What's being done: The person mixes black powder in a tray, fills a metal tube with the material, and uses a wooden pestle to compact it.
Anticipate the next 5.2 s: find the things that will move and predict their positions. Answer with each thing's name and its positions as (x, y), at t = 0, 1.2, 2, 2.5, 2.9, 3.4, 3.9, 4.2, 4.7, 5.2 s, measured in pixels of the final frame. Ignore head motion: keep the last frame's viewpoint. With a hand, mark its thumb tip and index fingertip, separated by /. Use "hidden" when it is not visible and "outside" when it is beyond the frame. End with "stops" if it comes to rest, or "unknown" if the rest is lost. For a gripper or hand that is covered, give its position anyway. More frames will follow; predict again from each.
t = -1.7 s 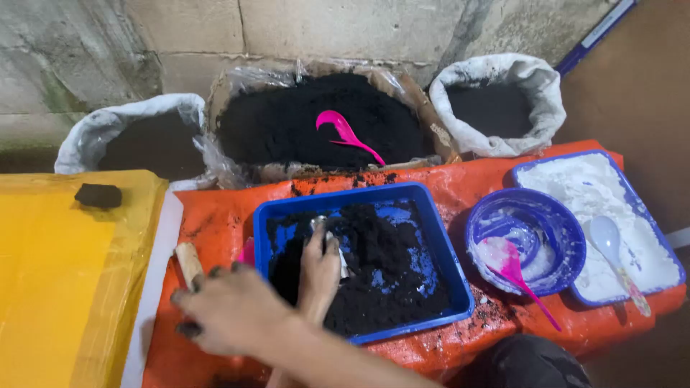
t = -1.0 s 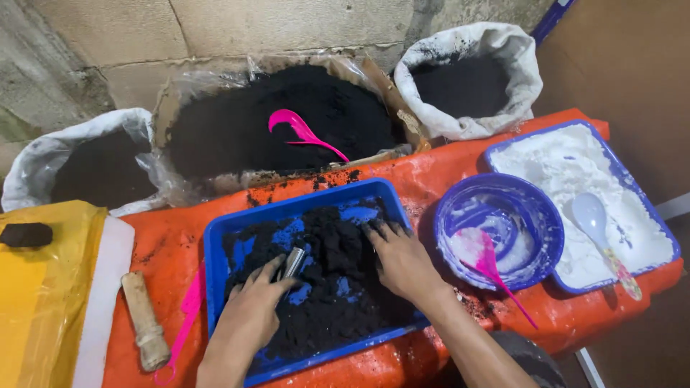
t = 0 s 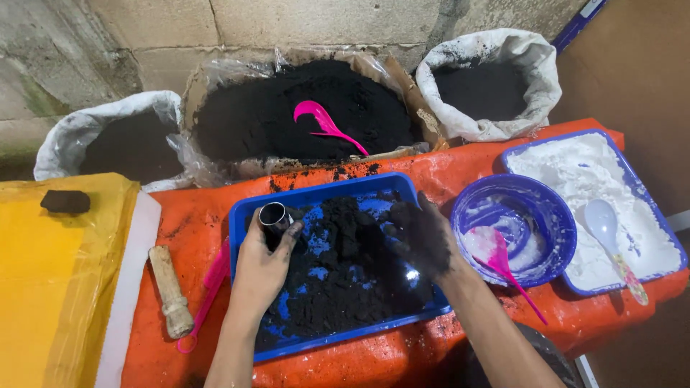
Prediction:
shiny metal tube: (274, 221) (288, 221) (279, 219) (278, 219) (283, 220) (286, 220) stops
left hand: (299, 224)/(289, 220) (306, 223)/(294, 220) (302, 220)/(292, 224) (298, 220)/(293, 224) (302, 222)/(296, 224) (303, 224)/(299, 223) (306, 220)/(300, 224) (309, 222)/(303, 225) stops
right hand: (419, 188)/(399, 208) (400, 268)/(391, 254) (378, 275)/(376, 268) (371, 240)/(370, 232) (375, 227)/(374, 227) (371, 215)/(367, 211) (367, 213)/(365, 220) (370, 222)/(365, 214) (408, 255)/(405, 248) (408, 268)/(406, 255)

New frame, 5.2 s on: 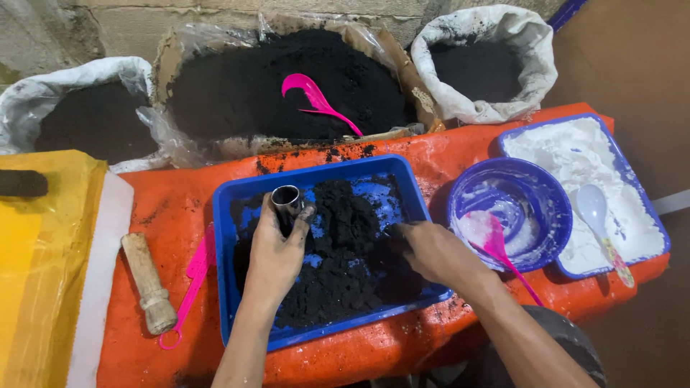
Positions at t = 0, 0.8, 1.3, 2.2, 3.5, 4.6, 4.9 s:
shiny metal tube: (287, 204) (290, 241) (272, 272) stops
damp black powder mixture: (345, 257) (342, 255) (341, 243) (329, 266) (348, 239) (366, 242) (338, 242)
left hand: (308, 209)/(299, 207) (300, 243)/(277, 210) (354, 248)/(332, 219) (281, 224)/(300, 239) (350, 226)/(341, 210) (344, 229)/(334, 204) (310, 204)/(325, 201)
right hand: (405, 253)/(402, 239) (360, 238)/(355, 193) (345, 239)/(346, 213) (348, 284)/(343, 240) (361, 241)/(352, 218) (384, 193)/(379, 204) (356, 229)/(346, 220)

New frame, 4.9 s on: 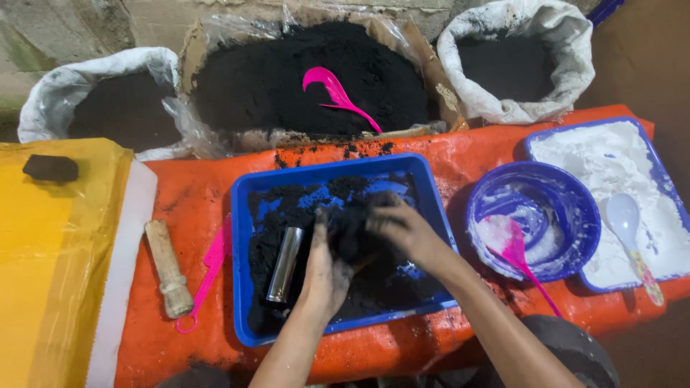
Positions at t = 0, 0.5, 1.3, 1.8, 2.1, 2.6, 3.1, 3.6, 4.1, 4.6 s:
damp black powder mixture: (354, 239) (348, 239) (367, 239) (343, 236) (342, 243) (351, 239) (368, 240) (388, 230) (344, 247) (345, 244)
left hand: (328, 201)/(343, 198) (332, 232)/(344, 227) (354, 215)/(349, 192) (305, 198)/(338, 191) (315, 213)/(327, 219) (337, 210)/(334, 202) (359, 228)/(353, 197) (406, 244)/(383, 214) (321, 220)/(327, 222) (320, 220)/(329, 215)
right hand: (373, 228)/(363, 218) (337, 239)/(334, 228) (382, 203)/(379, 203) (369, 207)/(359, 195) (351, 245)/(352, 230) (351, 242)/(348, 211) (368, 220)/(365, 201) (400, 183)/(403, 201) (353, 240)/(348, 226) (344, 257)/(339, 236)

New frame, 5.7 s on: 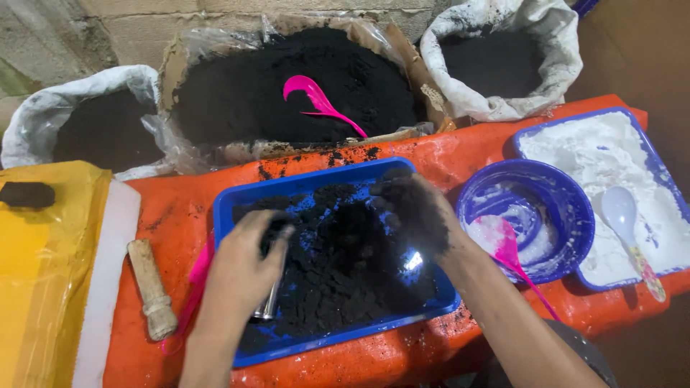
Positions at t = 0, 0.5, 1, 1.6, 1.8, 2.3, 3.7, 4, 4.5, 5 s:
shiny metal tube: (270, 289) (267, 296) (244, 241) (205, 239) (199, 241) (199, 234) (213, 229) (211, 233) (222, 232) (216, 228)
damp black powder mixture: (345, 259) (333, 251) (313, 261) (330, 277) (332, 271) (344, 253) (334, 275) (352, 276) (334, 277) (333, 279)
left hand: (289, 239)/(289, 219) (266, 269)/(266, 243) (274, 258)/(244, 220) (238, 224)/(201, 201) (239, 223)/(199, 200) (227, 216)/(194, 194) (238, 220)/(206, 195) (245, 218)/(218, 193) (256, 217)/(227, 195) (250, 217)/(222, 192)
right hand: (396, 178)/(385, 175) (325, 297)/(296, 267) (325, 273)/(311, 238) (347, 284)/(328, 270) (333, 244)/(331, 205) (254, 258)/(253, 235) (319, 255)/(319, 236) (378, 263)/(373, 230) (329, 276)/(321, 241) (314, 266)/(315, 243)

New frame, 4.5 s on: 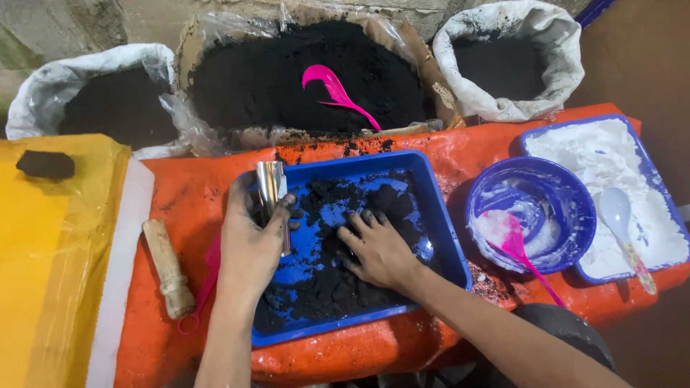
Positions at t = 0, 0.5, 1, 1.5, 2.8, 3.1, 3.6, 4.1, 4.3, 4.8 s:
shiny metal tube: (274, 203) (273, 199) (273, 198) (276, 201) (297, 196) (305, 199) (309, 202) (317, 219) (316, 221) (312, 216)
damp black powder mixture: (350, 264) (351, 264) (369, 242) (355, 276) (378, 259) (380, 255) (379, 256) (373, 256) (375, 255) (380, 255)
left hand: (295, 195)/(262, 174) (290, 194)/(257, 171) (289, 197)/(263, 170) (296, 200)/(262, 174) (316, 204)/(292, 186) (323, 206)/(309, 200) (329, 217)/(309, 198) (334, 232)/(320, 214) (333, 235)/(319, 219) (331, 226)/(317, 208)
right hand: (346, 262)/(338, 229) (334, 251)/(333, 230) (305, 271)/(306, 231) (337, 276)/(339, 268) (387, 223)/(386, 210) (399, 214)/(387, 184) (416, 204)/(415, 185) (426, 246)/(414, 210) (420, 236)/(408, 218) (420, 186)/(403, 188)

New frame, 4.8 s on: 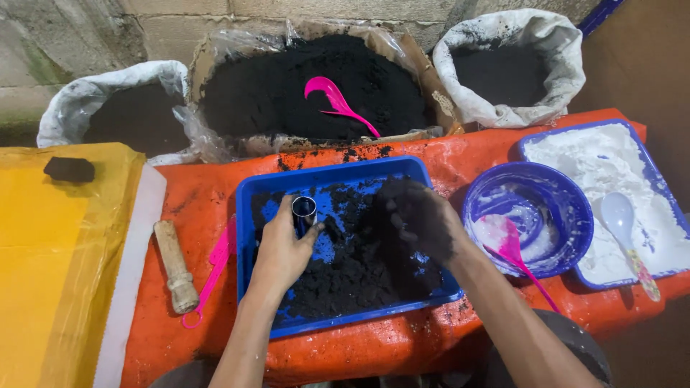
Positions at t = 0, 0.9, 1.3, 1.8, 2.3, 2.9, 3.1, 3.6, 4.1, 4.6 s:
right hand: (407, 187)/(392, 189) (395, 174)/(400, 199) (387, 171)/(380, 174) (393, 162)/(385, 179) (396, 168)/(396, 194) (405, 158)/(398, 186) (411, 157)/(413, 184) (394, 177)/(383, 170) (409, 160)/(418, 192) (391, 176)/(395, 201)

